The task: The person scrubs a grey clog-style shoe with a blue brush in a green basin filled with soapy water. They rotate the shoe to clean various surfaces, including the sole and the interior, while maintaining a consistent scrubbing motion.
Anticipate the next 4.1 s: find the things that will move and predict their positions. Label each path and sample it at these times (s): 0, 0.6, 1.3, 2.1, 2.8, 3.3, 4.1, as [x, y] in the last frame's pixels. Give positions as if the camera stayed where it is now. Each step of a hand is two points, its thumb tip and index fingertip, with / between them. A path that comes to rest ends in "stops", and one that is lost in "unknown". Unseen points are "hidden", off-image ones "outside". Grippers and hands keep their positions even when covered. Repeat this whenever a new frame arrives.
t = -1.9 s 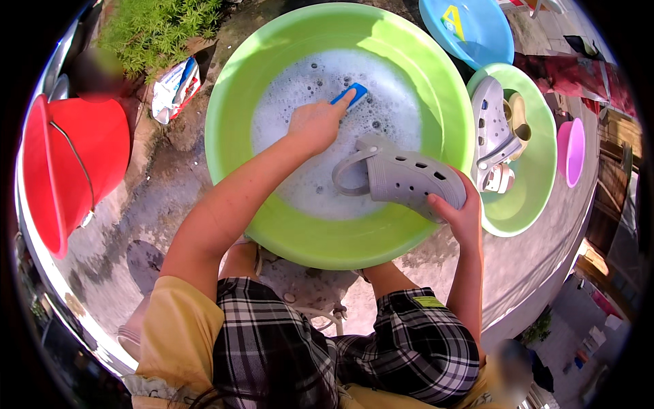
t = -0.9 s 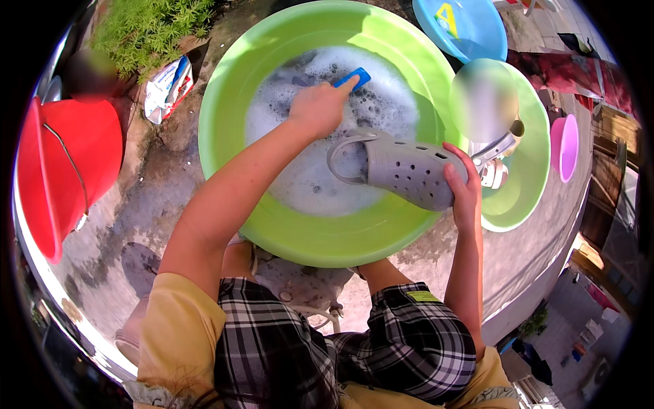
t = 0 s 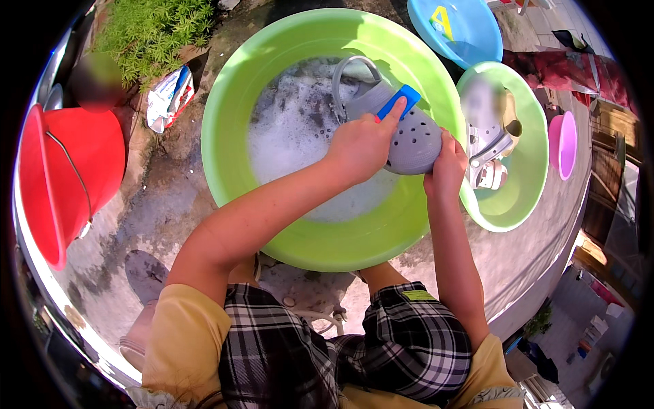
grey clog shoe: [401, 129] [389, 118] [394, 123] [385, 129] [379, 127] [401, 132] [389, 123]
blue scrub brush with red handle: [399, 103] [412, 128] [380, 145] [298, 81] [327, 85] [392, 133] [343, 69]
left hand: [392, 142]/[404, 111] [395, 157]/[409, 124] [356, 165]/[364, 133] [299, 100]/[294, 77] [325, 112]/[326, 86] [380, 143]/[371, 116] [361, 99]/[344, 75]
right hand: [448, 132]/[438, 129] [446, 138]/[437, 133] [437, 146]/[422, 141] [420, 160]/[407, 159] [414, 163]/[400, 162] [417, 168]/[401, 166] [414, 162]/[397, 159]

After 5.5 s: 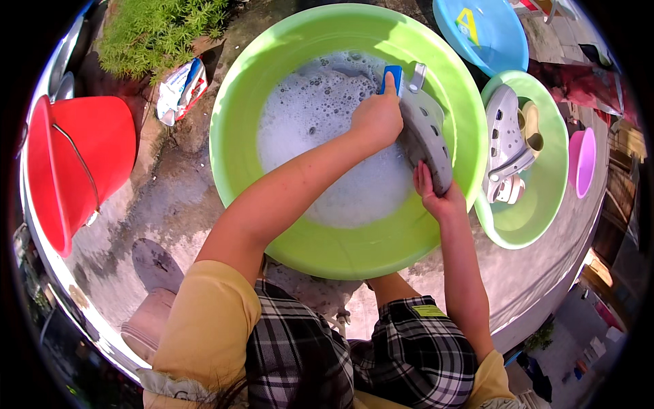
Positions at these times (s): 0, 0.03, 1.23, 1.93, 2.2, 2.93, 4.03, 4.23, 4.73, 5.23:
grey clog shoe: [425, 131] [426, 132] [425, 135] [416, 151] [426, 153] [424, 148] [407, 135] [402, 148] [403, 152] [399, 137]
blue scrub brush with red handle: [391, 81] [392, 84] [405, 104] [401, 112] [346, 80] [360, 99] [428, 144] [355, 81] [381, 97] [421, 151]
left hand: [397, 102]/[382, 76] [405, 117]/[393, 90] [397, 126]/[390, 102] [385, 134]/[399, 117] [343, 113]/[335, 80] [329, 103]/[353, 92] [408, 152]/[409, 131] [346, 93]/[341, 76] [380, 122]/[385, 104] [397, 148]/[402, 128]
right hand: [440, 167]/[423, 161] [442, 168]/[425, 163] [443, 172]/[431, 167] [446, 169]/[455, 158] [456, 174]/[470, 160] [450, 194]/[462, 171] [435, 198]/[439, 176] [432, 199]/[435, 177] [429, 203]/[426, 184] [429, 204]/[424, 187]

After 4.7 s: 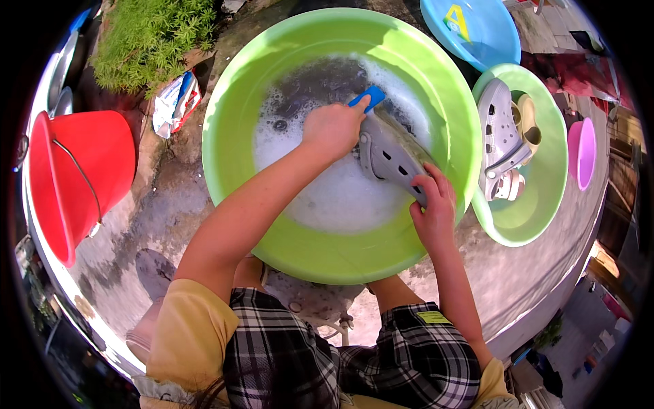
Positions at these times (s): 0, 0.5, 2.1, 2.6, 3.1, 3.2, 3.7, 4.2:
grey clog shoe: [393, 153] [388, 139] [403, 154] [402, 145] [407, 150] [399, 145] [410, 148] [401, 147]
blue scrub brush with red handle: [368, 99] [411, 151] [387, 102] [369, 87] [378, 92] [350, 88] [375, 79] [372, 85]
left hand: [368, 124]/[372, 106] [387, 149]/[391, 129] [371, 108]/[369, 93] [369, 107]/[368, 90] [367, 109]/[366, 93] [354, 101]/[351, 87] [363, 91]/[364, 76] [356, 102]/[359, 92]
right hand: [422, 203]/[418, 185] [423, 205]/[416, 188] [429, 197]/[435, 174] [431, 194]/[438, 172] [428, 196]/[438, 174] stops

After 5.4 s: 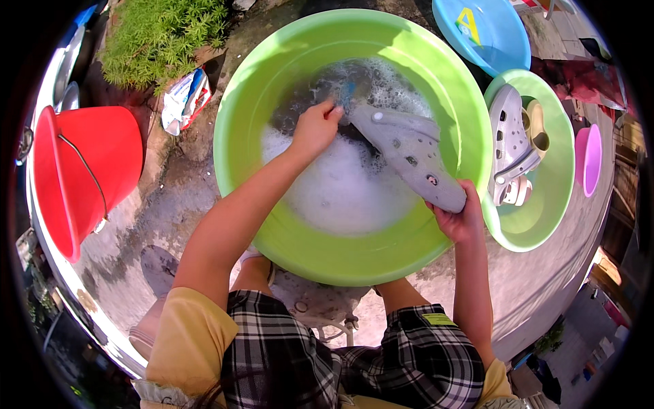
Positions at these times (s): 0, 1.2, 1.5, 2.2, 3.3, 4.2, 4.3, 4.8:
grey clog shoe: [409, 151] [418, 152] [414, 137] [417, 137] [431, 166] [394, 165] [389, 167] [375, 163]
blue scrub brush with red handle: [346, 94] [419, 136] [433, 151] [441, 149] [303, 98] [312, 89] [316, 85] [337, 67]
left hand: [339, 113]/[340, 102] [395, 145]/[400, 118] [410, 161]/[418, 134] [412, 157]/[419, 130] [310, 108]/[304, 93] [315, 115]/[312, 89] [330, 115]/[328, 98] [328, 98]/[334, 84]
right hand: [456, 181]/[432, 179] [440, 182]/[421, 174] [438, 181]/[419, 173] [444, 181]/[423, 172] [471, 160]/[484, 144] [413, 146]/[423, 130] [404, 145]/[418, 133] [389, 152]/[406, 124]

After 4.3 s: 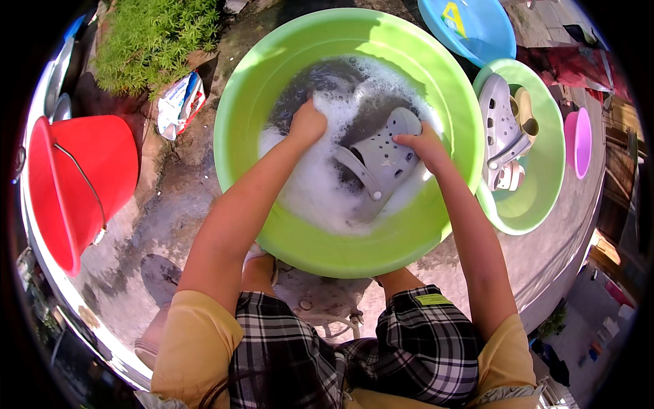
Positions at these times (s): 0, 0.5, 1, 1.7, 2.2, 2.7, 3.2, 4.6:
grey clog shoe: [382, 162] [369, 158] [371, 177] [376, 186] [369, 187] [386, 176] [392, 170] [336, 169]
blue scrub brush with red handle: [307, 87] [327, 68] [354, 117] [379, 121] [359, 109] [392, 133] [378, 114] hidden
left hand: [322, 114]/[319, 98] [320, 97]/[324, 84] [345, 132]/[348, 119] [381, 169]/[357, 159] [344, 125]/[338, 116] [369, 160]/[371, 139] [358, 140]/[368, 124] [324, 156]/[322, 138]
right hand: [395, 139]/[408, 127] [383, 146]/[396, 118] [399, 183]/[400, 137] [407, 187]/[406, 140] [407, 184]/[412, 146] [407, 166]/[418, 139] [424, 164]/[436, 141] [353, 176]/[356, 169]

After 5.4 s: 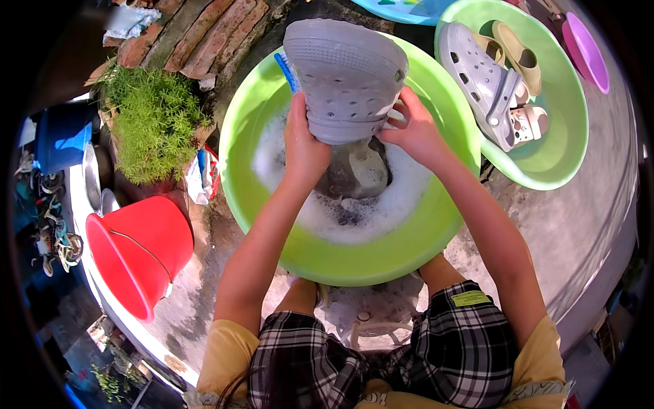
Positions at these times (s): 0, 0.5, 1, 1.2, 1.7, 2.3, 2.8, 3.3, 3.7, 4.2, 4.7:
grey clog shoe: [343, 87] [292, 23] [136, 0] [159, 45] outside outside [394, 11] outside [393, 29] [401, 25] [381, 21]
blue scrub brush with red handle: [287, 72] hidden hidden hidden [155, 94] [240, 61] [302, 93] [281, 5] [353, 15] [347, 1] outside
left hand: [329, 120]/[313, 91] [263, 84]/[269, 60] [137, 92]/[165, 59] [162, 102]/[188, 75] [214, 80]/[226, 70] [362, 130]/[334, 101] [327, 115]/[324, 120] [290, 106]/[261, 10] [292, 99]/[286, 24] [304, 99]/[285, 22] [264, 87]/[242, 13]
right hand: [378, 136]/[383, 91] [369, 139]/[377, 42] [276, 193]/[292, 1] [282, 190]/[271, 25] [319, 105]/outside [389, 30]/outside [420, 28]/outside [424, 78]/[486, 4] [390, 95]/[459, 13] [384, 95]/[463, 12] [400, 90]/outside

